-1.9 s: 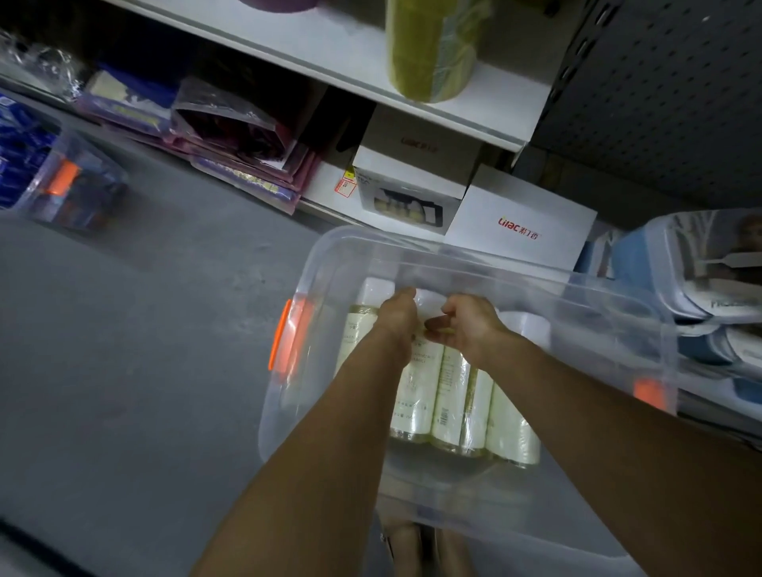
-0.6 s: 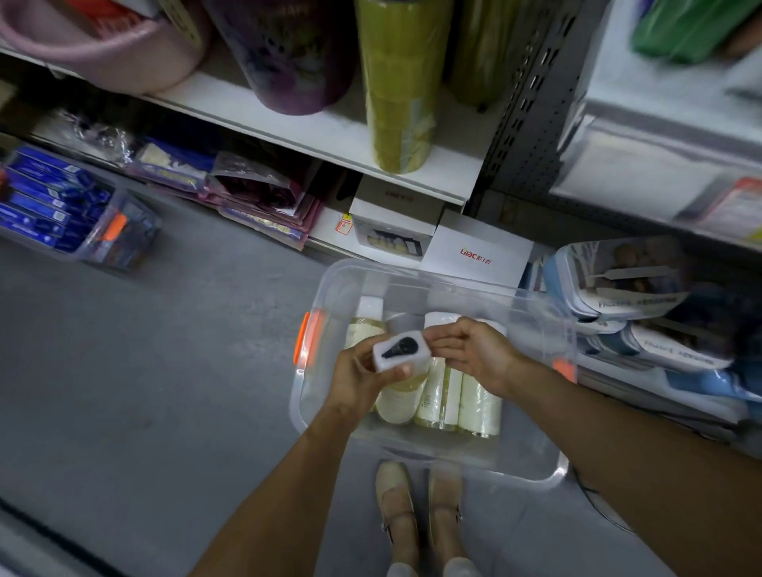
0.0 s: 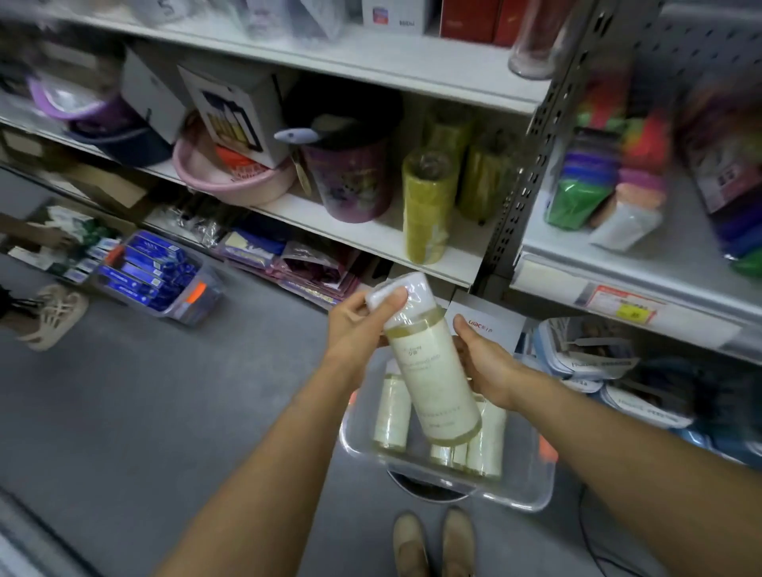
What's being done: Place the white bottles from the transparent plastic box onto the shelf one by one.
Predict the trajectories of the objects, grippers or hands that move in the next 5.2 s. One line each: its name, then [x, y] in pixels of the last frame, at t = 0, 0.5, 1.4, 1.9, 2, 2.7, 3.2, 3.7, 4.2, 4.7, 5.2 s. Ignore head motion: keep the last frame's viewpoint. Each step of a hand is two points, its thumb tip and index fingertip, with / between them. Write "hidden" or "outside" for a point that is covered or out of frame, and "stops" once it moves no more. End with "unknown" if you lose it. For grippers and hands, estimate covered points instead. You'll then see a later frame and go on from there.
pale yellow bottle with white cap: [429, 363] [438, 286] outside outside outside outside outside outside stops
left hand: [406, 297]/[400, 296] [401, 128]/[389, 172] unknown
right hand: [454, 315]/[429, 346] [498, 232]/[430, 280] unknown

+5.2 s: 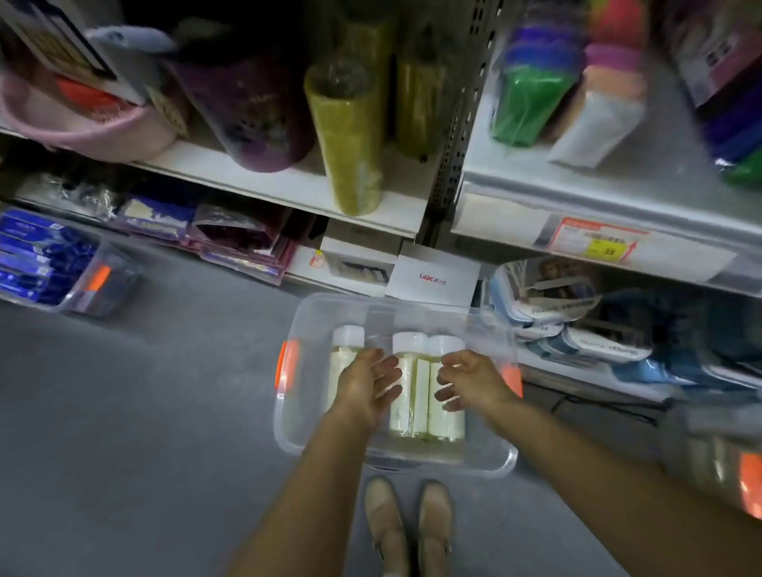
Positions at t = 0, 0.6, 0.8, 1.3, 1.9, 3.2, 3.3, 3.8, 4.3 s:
pale yellow bottle with white cap: [410, 384] [403, 378] [399, 379] [387, 380] [361, 372] hidden hidden hidden hidden
left hand: [377, 352]/[388, 355] [388, 367]/[401, 377] [388, 365]/[404, 377] [389, 344]/[386, 363] [336, 297]/[386, 336] unknown
right hand: [442, 376]/[441, 366] [415, 375]/[412, 380] [412, 369]/[406, 376] [420, 366]/[401, 374] [413, 333]/[394, 373] unknown

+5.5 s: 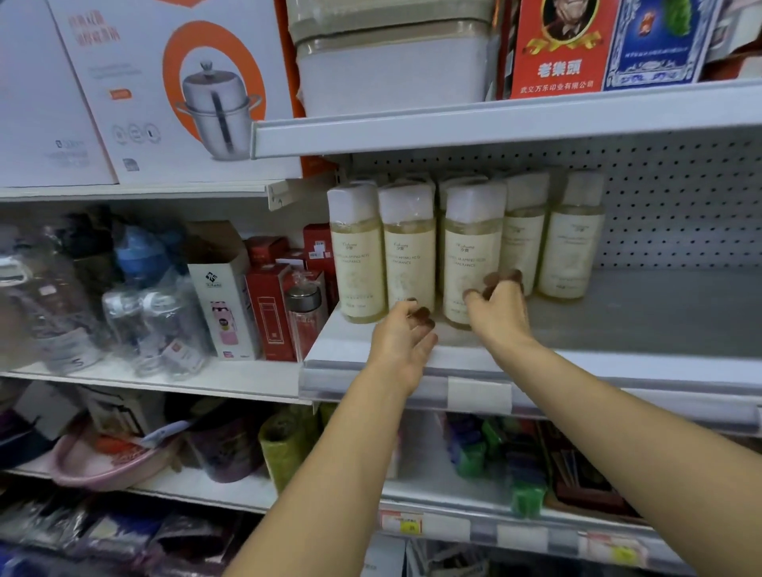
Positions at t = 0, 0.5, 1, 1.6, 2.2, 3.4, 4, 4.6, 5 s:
pale yellow bottle with white cap: outside outside outside outside outside outside outside [260, 518] [424, 405]
left hand: [419, 306]/[425, 307] [284, 409]/[298, 405] [283, 564]/[292, 560] outside outside [253, 557]/[295, 575] [181, 476]/[221, 491] [252, 395]/[283, 412] [411, 296]/[404, 310]
right hand: [469, 289]/[486, 282] [326, 400]/[319, 397] [319, 568]/[315, 565] outside outside outside [204, 530]/[197, 575] [288, 448]/[263, 501] [398, 425]/[413, 378]

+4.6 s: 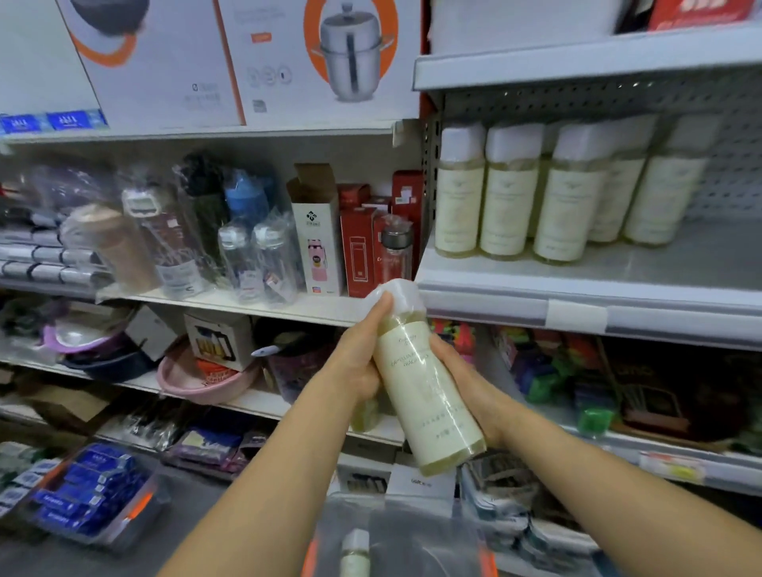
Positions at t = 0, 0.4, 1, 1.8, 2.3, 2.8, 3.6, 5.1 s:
pale yellow bottle with white cap: [423, 377] [550, 299] [676, 205] [647, 195] [645, 196] [644, 186] stops
pale yellow bottle with white cap: [355, 559] [355, 559] [355, 559] [355, 559] [355, 559] [355, 559] [355, 559] outside
left hand: [395, 296]/[408, 318] [540, 217]/[519, 235] [622, 158]/[638, 192] [603, 209]/[608, 224] [595, 211]/[597, 231] [493, 241]/[512, 247] [325, 418]/[342, 422] [337, 570]/outside
right hand: [427, 338]/[406, 377] [535, 316]/[533, 289] [659, 219]/[650, 212] [609, 222]/[633, 199] [606, 228]/[643, 201] [560, 237]/[577, 203] [390, 417]/[385, 414] [367, 568]/outside

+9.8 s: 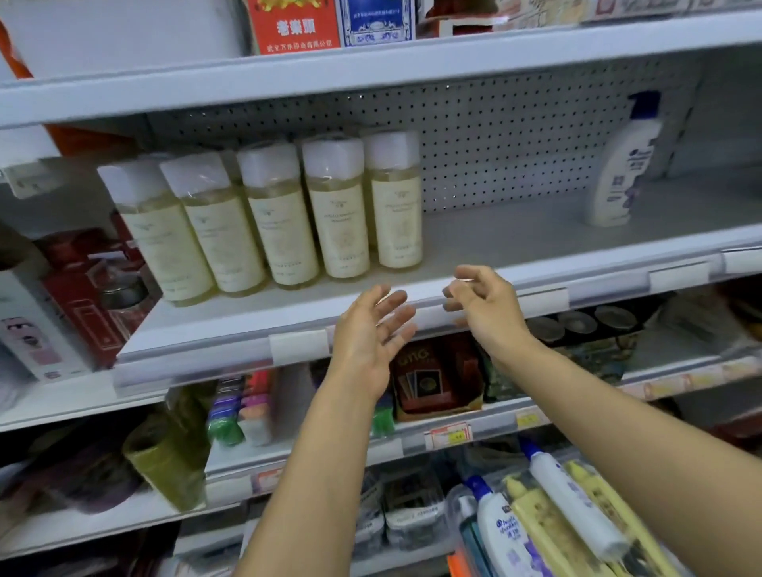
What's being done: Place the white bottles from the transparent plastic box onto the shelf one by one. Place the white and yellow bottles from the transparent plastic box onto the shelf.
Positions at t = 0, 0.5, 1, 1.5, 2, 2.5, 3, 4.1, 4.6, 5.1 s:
white shampoo bottle with blue pump: [574, 502] [574, 502] [574, 502] [578, 498] [579, 502] [628, 479] outside [741, 162] [725, 166] [727, 166]
white shampoo bottle with blue pump: [624, 164] [624, 164] [624, 164] [624, 164] [624, 164] [624, 164] [624, 164] [624, 164] [624, 164] outside
left hand: [384, 289]/[394, 288] [452, 389]/[464, 392] [519, 442]/[529, 447] [578, 482]/[556, 500] [589, 499]/[565, 507] [628, 469]/[607, 474] [754, 386]/[731, 385] [727, 192]/[690, 166] [639, 189]/[585, 179] [668, 192]/[635, 180]
right hand: [456, 284]/[452, 272] [509, 370]/[499, 363] [577, 434]/[572, 434] [601, 500]/[595, 507] [600, 505]/[585, 498] [622, 458]/[617, 478] outside/[733, 390] [735, 194]/[723, 169] [715, 198]/[708, 175] [719, 197]/[709, 174]

